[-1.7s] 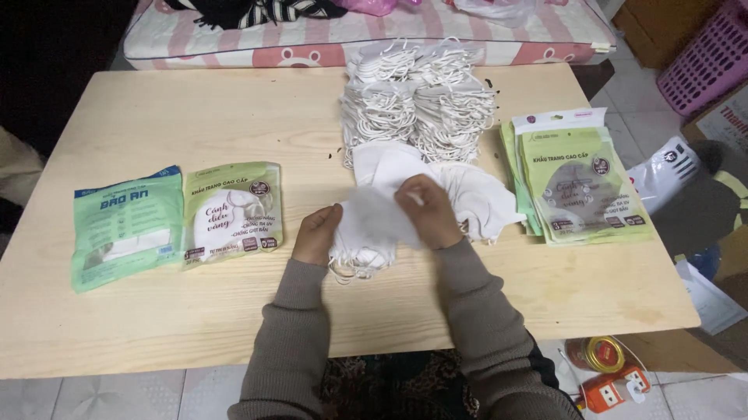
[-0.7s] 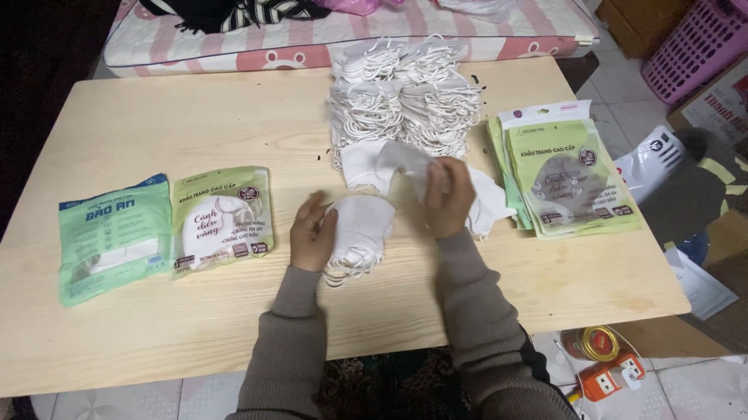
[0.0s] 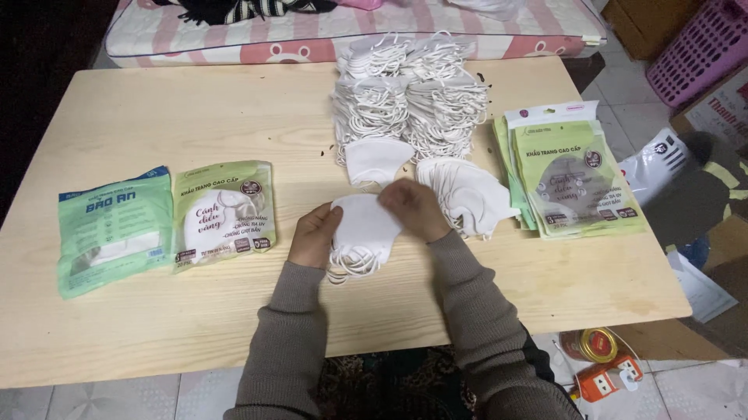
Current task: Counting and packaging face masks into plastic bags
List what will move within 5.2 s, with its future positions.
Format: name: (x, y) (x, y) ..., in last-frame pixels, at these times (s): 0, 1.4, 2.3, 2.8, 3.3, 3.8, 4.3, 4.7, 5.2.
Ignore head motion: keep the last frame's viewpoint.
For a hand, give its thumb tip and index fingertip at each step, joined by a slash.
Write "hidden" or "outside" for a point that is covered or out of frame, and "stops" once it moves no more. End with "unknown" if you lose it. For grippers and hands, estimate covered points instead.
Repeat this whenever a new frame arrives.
stack of white face masks: (362, 233) (358, 238) (360, 236) (362, 237) (360, 243) (360, 242) (356, 241) (377, 176) (385, 171)
stack of white face masks: hidden hidden hidden hidden hidden hidden (304, 210) (354, 231) (353, 231)
left hand: (341, 211)/(349, 203) (334, 208)/(344, 204) (343, 212)/(348, 205) (335, 208)/(344, 205) (339, 213)/(331, 187) (343, 212)/(346, 206) (271, 199)/(278, 189) (333, 209)/(338, 203) (328, 210)/(338, 206)
right hand: (379, 200)/(380, 193) (392, 202)/(391, 199) (394, 155)/(403, 154) (397, 195)/(402, 190) (406, 185)/(414, 180) (385, 199)/(384, 197) (358, 238)/(362, 205) (391, 183)/(396, 144) (421, 168)/(421, 164)

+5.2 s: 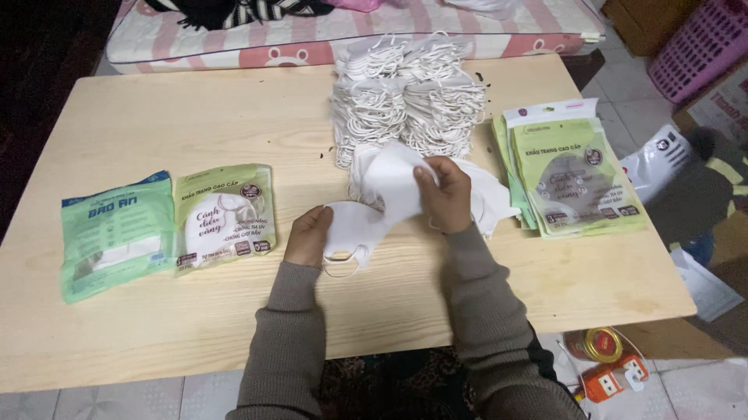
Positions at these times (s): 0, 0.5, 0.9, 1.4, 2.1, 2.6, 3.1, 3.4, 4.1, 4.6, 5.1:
left hand: (328, 212)/(337, 208) (334, 208)/(347, 208) (344, 212)/(353, 208) (342, 216)/(348, 208) (328, 210)/(336, 201) (343, 214)/(345, 201) (341, 217)/(346, 206) (338, 217)/(343, 206) (336, 214)/(339, 203) (325, 208)/(333, 198) (338, 215)/(342, 203)
right hand: (418, 169)/(419, 164) (366, 213)/(368, 201) (364, 217)/(366, 206) (401, 188)/(410, 157) (378, 208)/(380, 200) (371, 208)/(373, 203) (404, 188)/(416, 156) (404, 188)/(411, 162) (413, 178)/(423, 170) (373, 212)/(379, 204) (403, 183)/(411, 161)

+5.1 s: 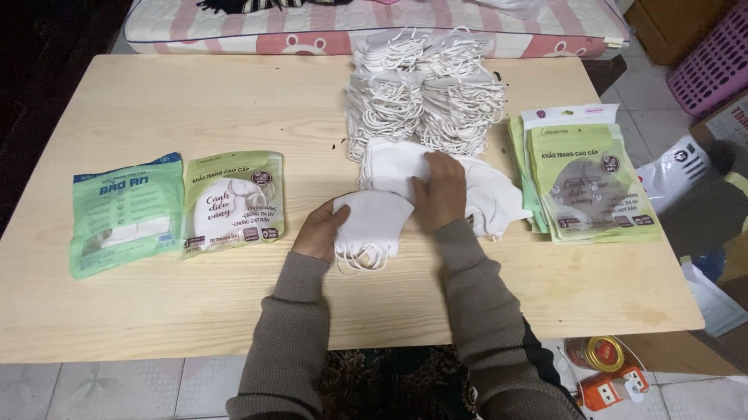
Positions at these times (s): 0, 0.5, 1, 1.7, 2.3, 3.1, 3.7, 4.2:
left hand: (349, 207)/(353, 195) (353, 210)/(359, 201) (344, 205)/(352, 196) (341, 203)/(346, 195) (347, 204)/(349, 192) (350, 217)/(365, 207) (341, 197)/(352, 196) (329, 196)/(345, 200)
right hand: (415, 179)/(425, 156) (416, 169)/(418, 165) (404, 181)/(411, 171) (413, 173)/(422, 168) (396, 182)/(402, 180) (435, 157)/(441, 152) (391, 195)/(392, 185) (393, 194)/(396, 185)

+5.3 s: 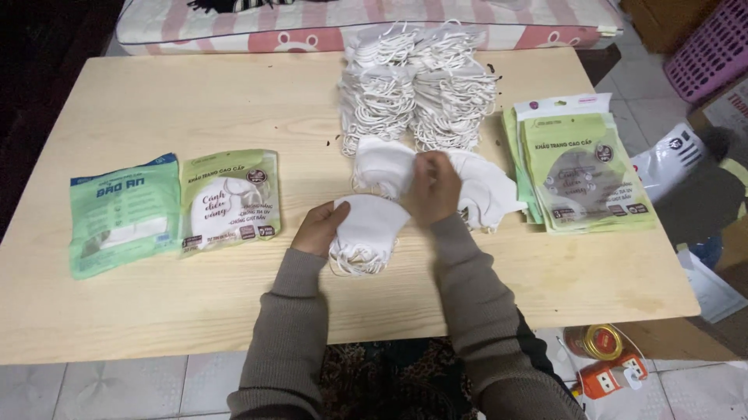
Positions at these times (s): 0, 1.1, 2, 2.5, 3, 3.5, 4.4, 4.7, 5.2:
left hand: (347, 204)/(356, 206) (352, 208)/(358, 207) (334, 201)/(346, 197) (330, 196)/(343, 194) (335, 198)/(342, 193) (341, 200)/(347, 196) (353, 205)/(357, 201) (354, 205)/(359, 201) (359, 207)/(369, 205)
right hand: (419, 160)/(419, 160) (406, 179)/(418, 150) (421, 167)/(425, 160) (398, 187)/(399, 182) (418, 168)/(422, 163) (415, 173)/(412, 172) (469, 192)/(470, 167) (479, 176)/(476, 171) (379, 216)/(377, 196)

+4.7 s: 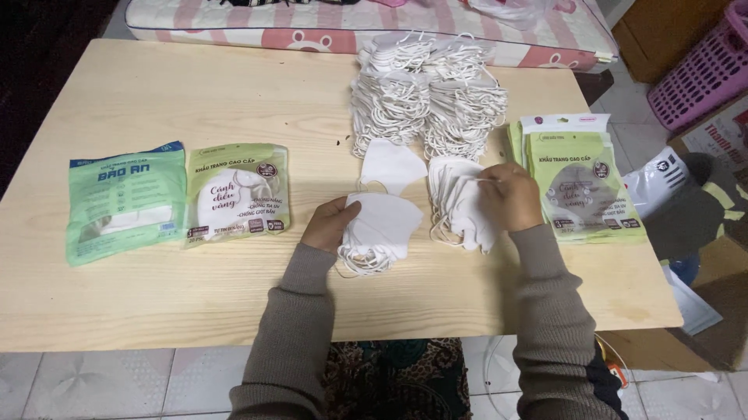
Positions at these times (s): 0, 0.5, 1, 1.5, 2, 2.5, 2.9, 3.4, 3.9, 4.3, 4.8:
stack of white face masks: (379, 230) (380, 237) (382, 236) (383, 237) (384, 238) (372, 241) (379, 242) (382, 237) (373, 247) (369, 237) (385, 166)
thin stack of white face masks: hidden hidden hidden hidden hidden hidden hidden (396, 227) (355, 197) (289, 215) (360, 210)
left hand: (360, 203)/(365, 199) (367, 205)/(376, 204) (365, 207)/(371, 202) (366, 215)/(367, 188) (367, 221)/(377, 213) (369, 214)/(377, 210) (370, 207)/(376, 216) (362, 204)/(367, 197) (307, 181)/(319, 176) (279, 198)/(293, 176) (323, 192)/(331, 189)
right hand: (482, 182)/(480, 176) (387, 214)/(386, 194) (428, 188)/(425, 172) (466, 203)/(479, 177) (480, 195)/(481, 184) (451, 203)/(448, 189) (392, 209)/(390, 198) (396, 209)/(398, 196) (407, 181)/(405, 180) (368, 241)/(378, 205) (402, 180)/(403, 145)

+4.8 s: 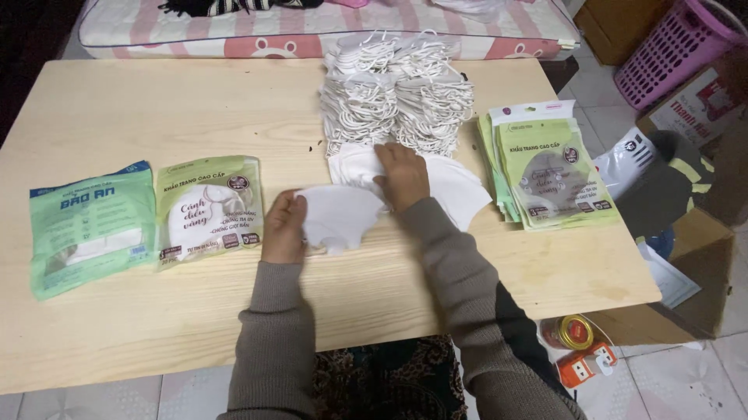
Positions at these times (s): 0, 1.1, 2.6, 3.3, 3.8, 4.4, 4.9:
thin stack of white face masks: (337, 216) (355, 229) (359, 231) stops
white face mask: hidden (451, 184) (451, 184) (451, 184) (451, 184) (447, 188) (420, 196)
left hand: (297, 201)/(305, 197) (319, 205)/(329, 200) (336, 213)/(338, 201) (338, 215)/(339, 203) stops
right hand: (377, 181)/(375, 147) (368, 208)/(367, 194) (429, 189)/(446, 169) (445, 183)/(449, 174) (445, 191)/(455, 175) (455, 180)/(455, 178) (425, 168)/(428, 162)

